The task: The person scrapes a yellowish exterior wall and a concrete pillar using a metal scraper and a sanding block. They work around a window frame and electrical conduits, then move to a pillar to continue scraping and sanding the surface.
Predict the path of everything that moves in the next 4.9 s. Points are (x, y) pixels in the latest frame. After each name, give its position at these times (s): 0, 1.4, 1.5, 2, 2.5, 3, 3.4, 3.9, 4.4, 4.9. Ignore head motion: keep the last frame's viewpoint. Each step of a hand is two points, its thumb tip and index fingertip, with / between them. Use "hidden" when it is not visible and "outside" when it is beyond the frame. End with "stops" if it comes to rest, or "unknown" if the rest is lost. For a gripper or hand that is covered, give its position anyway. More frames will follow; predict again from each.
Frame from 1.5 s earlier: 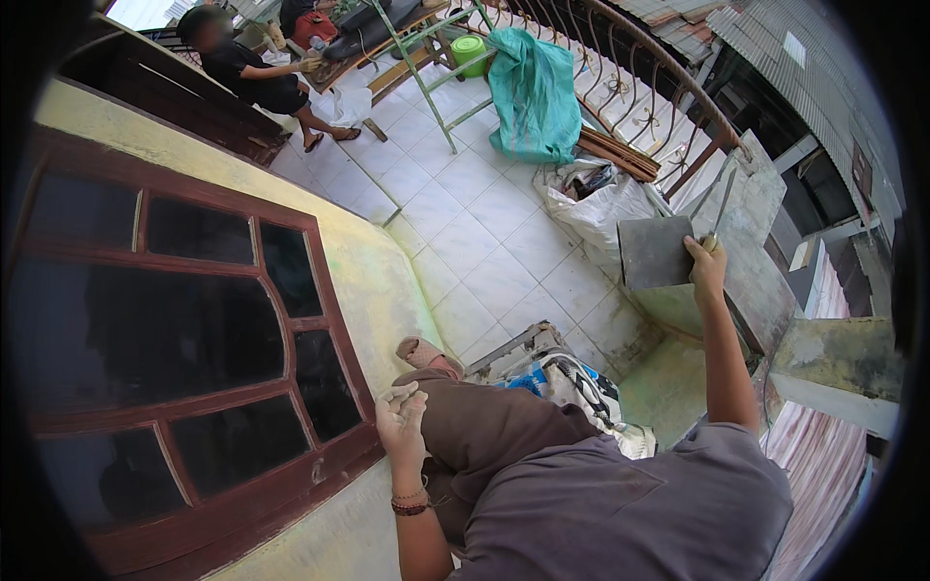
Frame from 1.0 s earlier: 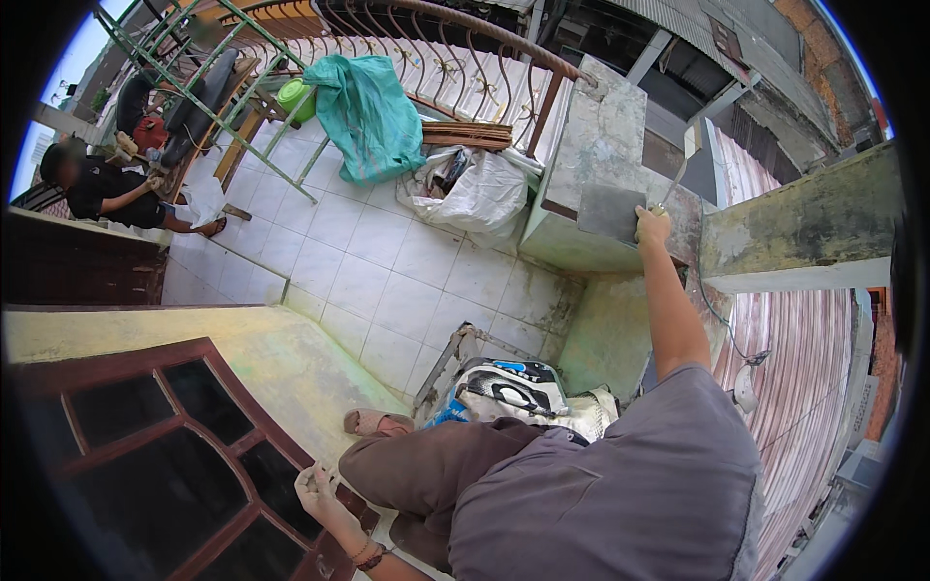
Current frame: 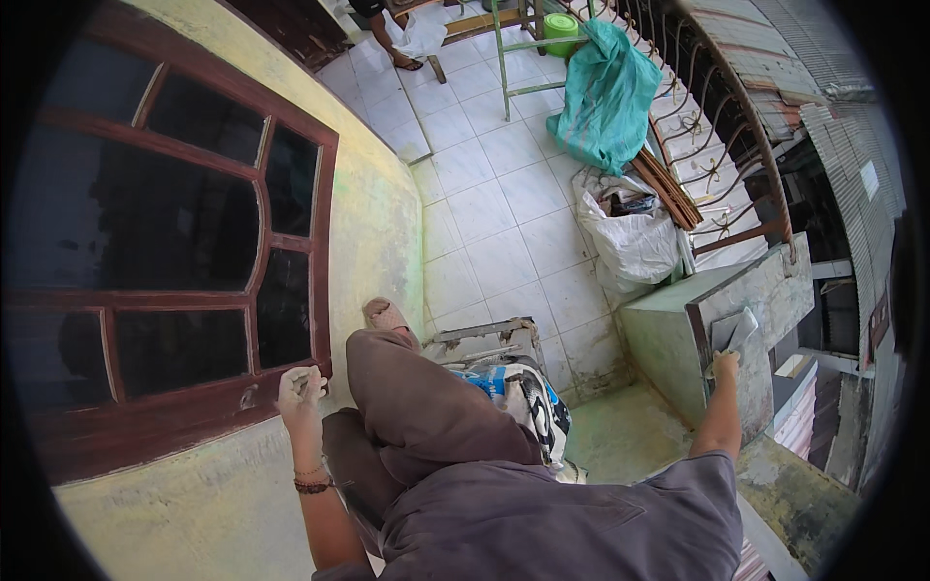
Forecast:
left hand: (314, 371)/(310, 370) (176, 460)/(154, 458) (183, 466)/(159, 464) (261, 456)/(238, 454) (320, 399)/(307, 385) (380, 345)/(369, 332) (451, 317)/(439, 301) (430, 267)/(426, 256) (604, 263)/(601, 246) (597, 372)/(598, 356)
right hand: (714, 352)/(731, 355) (503, 356)/(509, 363) (503, 356)/(508, 364) (507, 349)/(516, 352) (509, 349)/(522, 350) (534, 409)/(542, 408) (528, 411)/(535, 406) (535, 449)/(552, 449) (534, 444)/(547, 451) (541, 439)/(550, 444)

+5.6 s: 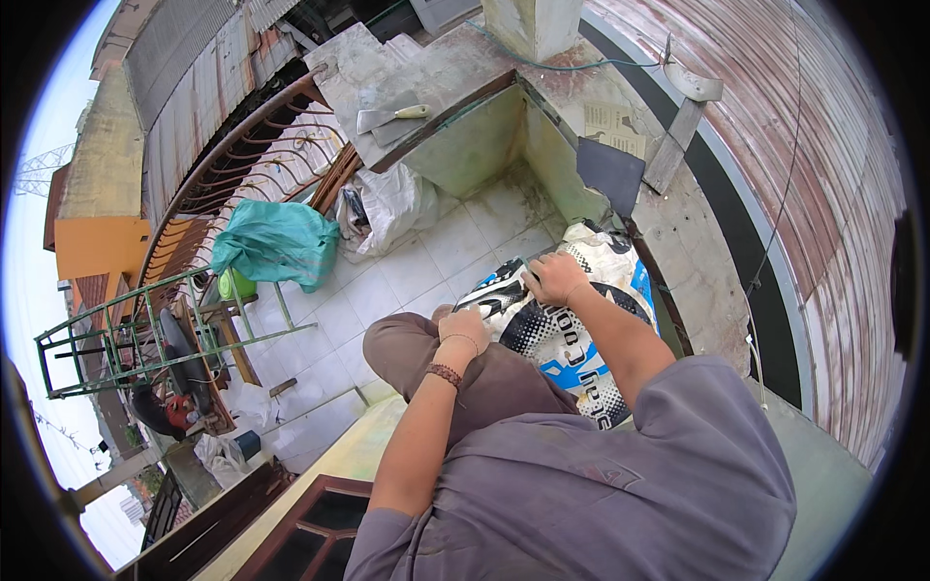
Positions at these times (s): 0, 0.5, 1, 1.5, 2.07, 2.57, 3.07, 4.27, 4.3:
left hand: (492, 328)/(474, 314) (491, 325)/(472, 315) (272, 501)/(264, 508) (274, 575)/outside (265, 571)/outside (264, 574)/outside outside (291, 264)/(288, 240) (292, 263)/(288, 238)
right hand: (525, 276)/(537, 273) (528, 274)/(541, 271) (551, 256)/(565, 249) (527, 278)/(540, 248) (508, 306)/(527, 286) (502, 311)/(525, 293) (494, 303)/(511, 302) (304, 234)/(304, 233) (293, 235)/(290, 234)

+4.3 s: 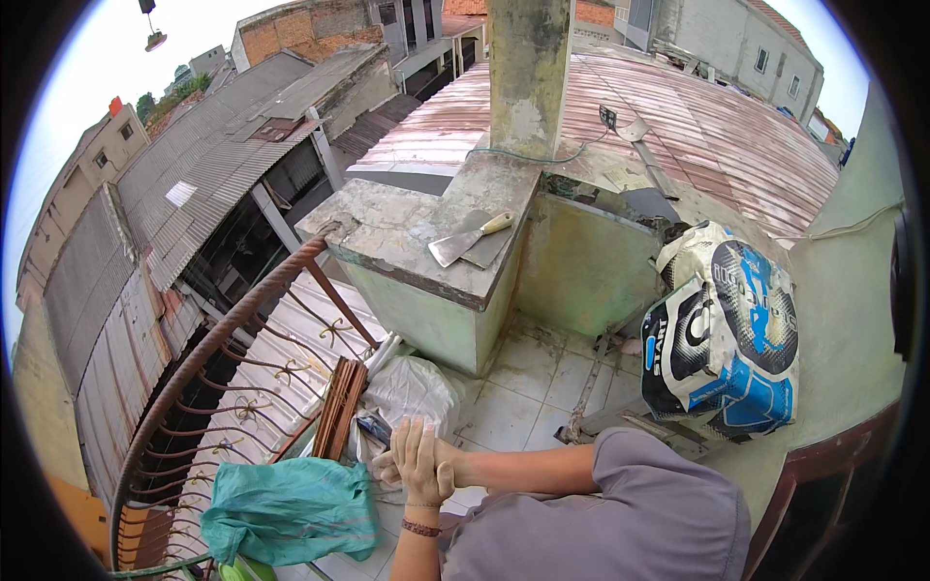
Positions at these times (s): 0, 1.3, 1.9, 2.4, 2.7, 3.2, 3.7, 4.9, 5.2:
left hand: (443, 464)/(413, 431) (356, 413)/(393, 402) (446, 552)/(509, 537) (352, 514)/(412, 484) (402, 544)/(382, 489) (327, 440)/(388, 404) (377, 428)/(371, 405) (342, 421)/(390, 394) (353, 431)/(399, 407)
right hand: (401, 435)/(381, 445) (330, 504)/(306, 466) (516, 554)/(462, 554) (456, 501)/(471, 469) (393, 492)/(358, 479) (390, 470)/(381, 424) (388, 405)/(351, 428) (391, 397)/(378, 405) (393, 406)/(380, 416)

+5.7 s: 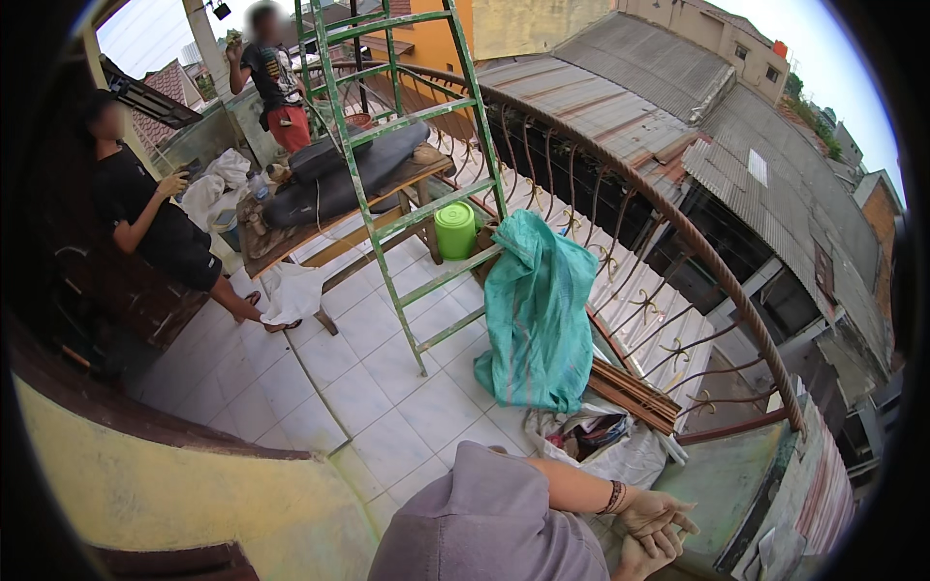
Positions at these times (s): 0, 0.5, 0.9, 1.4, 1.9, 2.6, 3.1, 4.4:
metal scraper with pale handle: (767, 556) (767, 556) (767, 556) (767, 556) (767, 556) (754, 549) outside hidden
left hand: (695, 497)/(694, 530) (676, 470)/(659, 487) (715, 509)/(699, 542) (681, 528)/(670, 541) (718, 502)/(707, 512) (788, 509)/(784, 510) (764, 558)/(781, 537) (779, 572)/(797, 549)
right hand: (684, 523)/(672, 503) (714, 561)/(713, 530) (684, 545)/(700, 532) outside outside (741, 569)/(756, 560) outside unknown

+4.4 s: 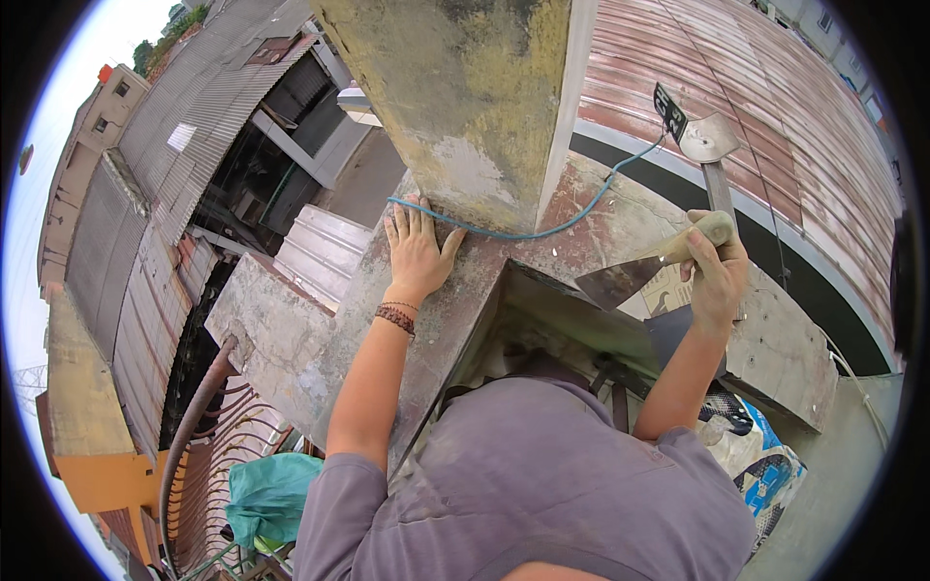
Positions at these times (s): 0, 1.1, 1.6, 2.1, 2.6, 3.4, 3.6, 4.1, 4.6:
metal scraper with pale handle: (654, 261) hidden hidden hidden (370, 340) (484, 390) (510, 358) (616, 276) (629, 245)
left hand: (459, 230)/(419, 198) (506, 240)/(450, 191) (537, 261)/(511, 205) (530, 269)/(522, 247) (412, 377)/(386, 359) (417, 387)/(378, 350) (444, 403)/(427, 361) (379, 467)/(397, 432) (365, 442)/(395, 427)
right hand: (692, 231)/(689, 219) (476, 152)/(483, 171) (387, 189)/(398, 207) (438, 173)/(446, 194) (355, 316)/(391, 311) (469, 350)/(480, 366) (497, 329)/(503, 347) (605, 240)/(597, 262) (631, 210)/(612, 234)

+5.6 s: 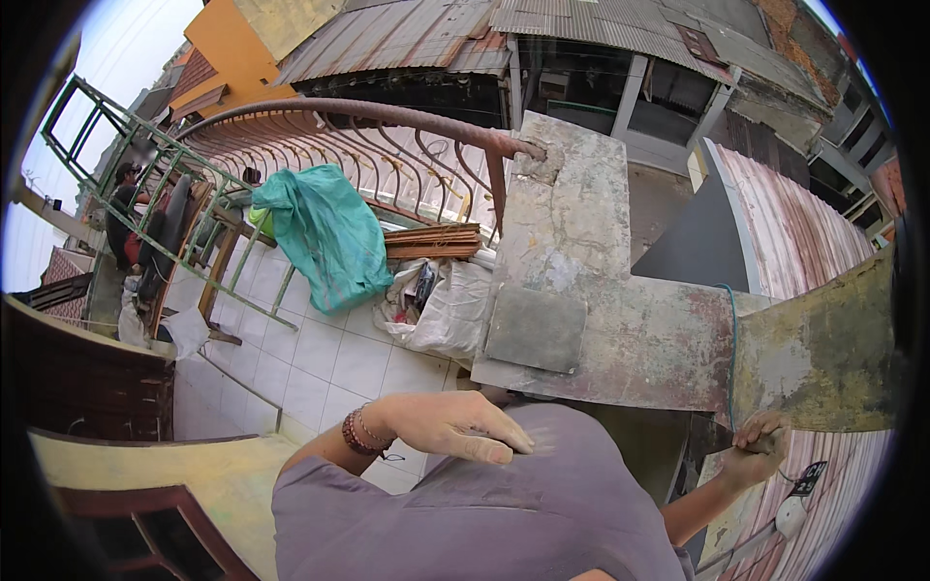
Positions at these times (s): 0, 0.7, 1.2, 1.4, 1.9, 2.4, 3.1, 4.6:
metal scraper with pale handle: (741, 439) (676, 367) (653, 366) (640, 367) (607, 305) (592, 321) (593, 319) (581, 324)
left hand: (502, 458)/(526, 444) (399, 459)/(443, 435) (368, 439)/(416, 416) (346, 420)/(396, 397) (321, 414)/(371, 397) (305, 411)/(357, 390) (320, 416)/(368, 394) (379, 400)/(383, 404)
right hand: (789, 430)/(768, 433) (729, 323)/(707, 339) (704, 316)/(682, 336) (685, 317)/(664, 337) (593, 284)/(608, 306) (574, 318)/(600, 325) (574, 316)/(601, 326) (550, 318)/(582, 318)

